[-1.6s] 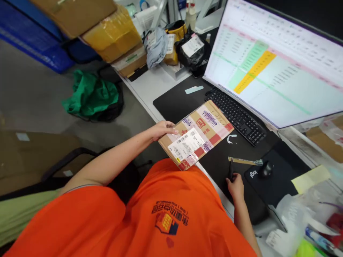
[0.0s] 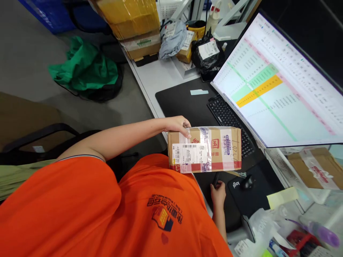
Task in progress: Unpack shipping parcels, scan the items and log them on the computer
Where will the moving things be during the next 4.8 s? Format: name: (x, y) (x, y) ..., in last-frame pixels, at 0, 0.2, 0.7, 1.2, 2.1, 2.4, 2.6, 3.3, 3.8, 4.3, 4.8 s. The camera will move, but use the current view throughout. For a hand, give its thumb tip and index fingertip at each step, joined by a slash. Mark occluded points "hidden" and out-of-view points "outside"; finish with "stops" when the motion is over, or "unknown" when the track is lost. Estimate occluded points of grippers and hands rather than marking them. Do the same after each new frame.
flat cardboard parcel with printed tape: (205, 149) (202, 153) (192, 149) (193, 148) (192, 146) (192, 144) (190, 143) (184, 141) (186, 140) (189, 139) (185, 142)
black utility knife: (216, 180) (215, 182) (218, 182) (238, 171) (213, 157) (222, 187) (236, 159) (205, 143) (217, 146) (236, 165) (223, 181)
flat pale blue-white product box: hidden hidden hidden hidden hidden hidden hidden hidden (194, 142) (196, 152) (197, 153)
left hand: (189, 139)/(189, 134) (191, 141)/(190, 134) (181, 140)/(193, 139) (189, 132)/(191, 133) (184, 129)/(195, 129) (192, 128)/(196, 131) (192, 141)/(197, 142) (189, 150)/(182, 150) (187, 153)/(185, 149) (200, 146)/(206, 152) (201, 149)/(205, 148)
right hand: (212, 184)/(216, 183) (212, 185)/(217, 183) (214, 185)/(216, 184) (229, 174)/(231, 173) (218, 164)/(211, 154) (230, 194)/(225, 183) (226, 165)/(232, 158) (199, 148)/(203, 142) (210, 147)/(211, 145) (233, 172)/(229, 164) (222, 188)/(220, 178)

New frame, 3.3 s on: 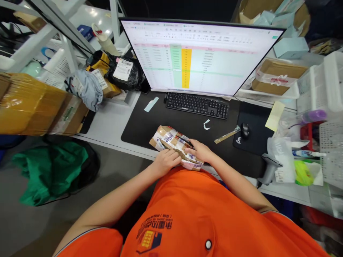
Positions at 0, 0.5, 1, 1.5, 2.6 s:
flat cardboard parcel with printed tape: (177, 148) (179, 146) (180, 146) (182, 149) (183, 155)
black utility knife: (187, 141) (197, 133) (220, 135) (223, 154) (228, 149)
flat pale blue-white product box: hidden (181, 146) (188, 152) (189, 152) (183, 156)
left hand: (179, 159)/(175, 163) (183, 160)/(179, 158) (187, 146)/(195, 144) (189, 147)/(192, 142) (192, 143)/(187, 147)
right hand: (187, 147)/(187, 139) (195, 138)/(194, 135) (223, 142)/(217, 136) (227, 158)/(220, 152) (204, 159)/(196, 160)

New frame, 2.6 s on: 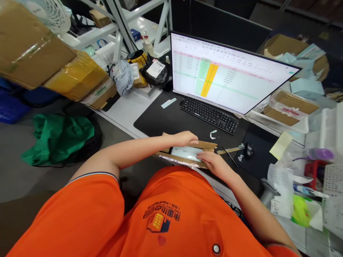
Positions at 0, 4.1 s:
flat cardboard parcel with printed tape: (186, 152) (171, 134)
flat pale blue-white product box: (186, 153) (217, 133)
grey barcode scanner: (269, 191) (258, 181)
left hand: (197, 144)/(192, 146) (213, 137)/(207, 131)
right hand: (205, 160)/(197, 160) (254, 183)/(257, 185)

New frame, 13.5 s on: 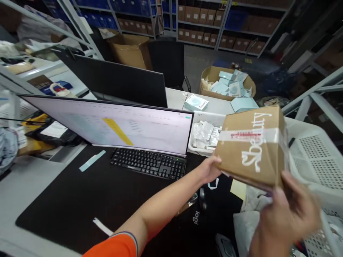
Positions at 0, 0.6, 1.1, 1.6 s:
grey barcode scanner: (225, 246) (225, 246) (225, 246) (218, 248)
brown cardboard box with 'Be beauty' lettering: (252, 146) outside outside outside
left hand: (220, 159)/(227, 150) (96, 231)/(114, 229) outside outside
right hand: (270, 182)/(285, 167) outside outside outside

